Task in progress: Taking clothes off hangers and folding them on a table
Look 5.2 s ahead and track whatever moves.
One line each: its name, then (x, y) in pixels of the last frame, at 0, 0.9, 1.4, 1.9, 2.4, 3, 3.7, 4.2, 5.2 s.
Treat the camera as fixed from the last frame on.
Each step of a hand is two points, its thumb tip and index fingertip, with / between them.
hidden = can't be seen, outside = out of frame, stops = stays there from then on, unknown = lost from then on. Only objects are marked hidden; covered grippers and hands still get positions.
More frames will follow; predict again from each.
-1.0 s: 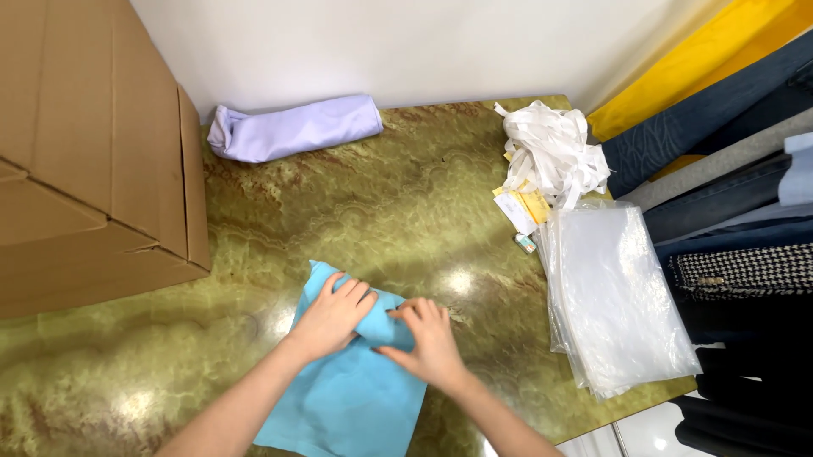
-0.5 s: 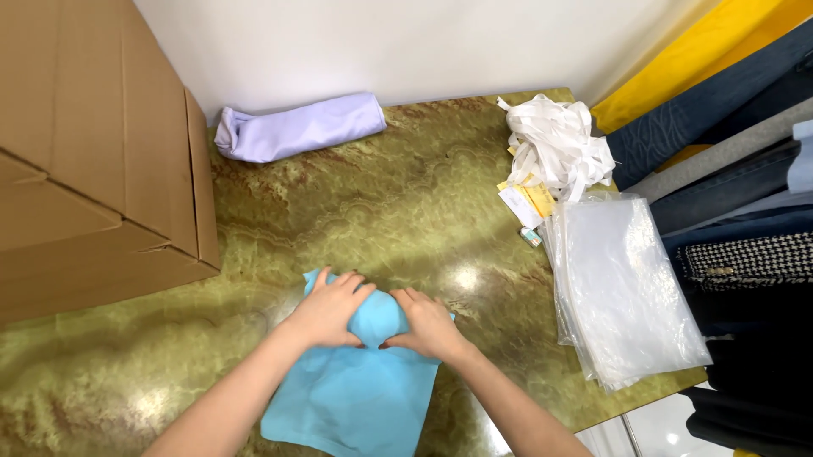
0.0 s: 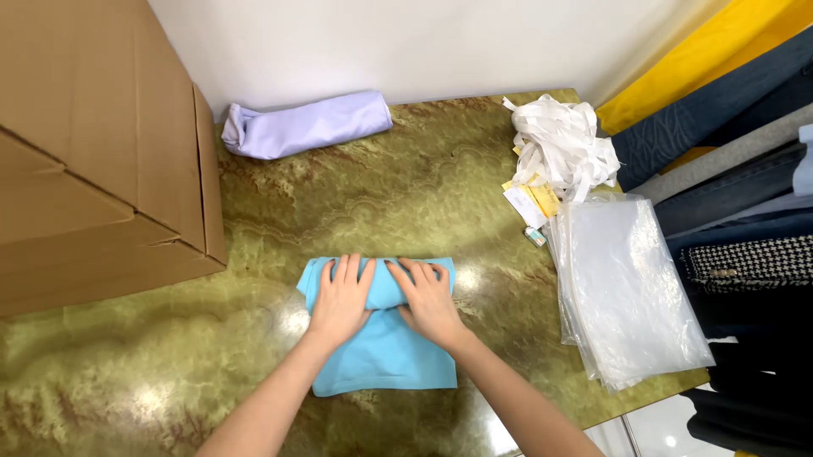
turquoise shirt: (382, 324) (387, 323) (393, 342) (392, 356) (390, 342) (353, 238) (313, 179) (319, 167) (319, 167)
left hand: (372, 299)/(372, 261) (360, 318)/(369, 279) (387, 369)/(377, 334) (377, 395)/(377, 346) (366, 378)/(332, 321) (320, 323)/(279, 300) (306, 314)/(293, 296) (322, 327)/(286, 294) (468, 349)/(455, 314)
right hand: (404, 305)/(390, 265) (396, 317)/(393, 265) (407, 357)/(396, 319) (383, 417)/(385, 368) (357, 382)/(361, 342) (332, 258)/(318, 220) (279, 196)/(266, 149) (325, 278)/(335, 236) (520, 389)/(539, 370)

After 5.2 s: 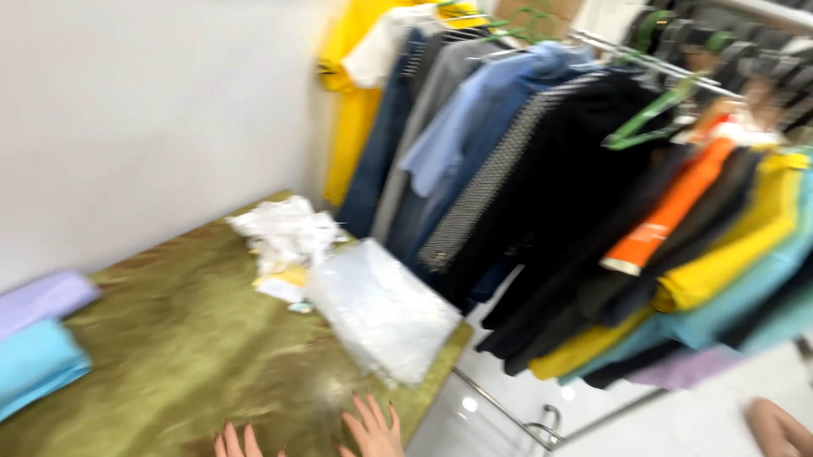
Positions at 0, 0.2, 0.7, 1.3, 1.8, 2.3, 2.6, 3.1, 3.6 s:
orange polo shirt with hanger: (673, 206) (673, 206) (673, 206) (673, 206) (650, 221) (664, 220) (676, 228) (718, 252) (716, 370)
left hand: (283, 449)/(248, 425) (356, 409)/(327, 390) (571, 306)/(562, 296) (696, 182)/(696, 171) (677, 174)/(684, 149) (665, 176)/(679, 149) (662, 178)/(678, 149) (680, 174)/(679, 149) (734, 252)/(723, 234)
right hand: (339, 447)/(345, 416) (424, 403)/(428, 379) (685, 296)/(683, 287) (754, 153)/(766, 138) (717, 118)/(731, 119) (735, 120)/(731, 120) (754, 113)/(751, 111) (787, 149)/(781, 149) (801, 302)/(802, 307)

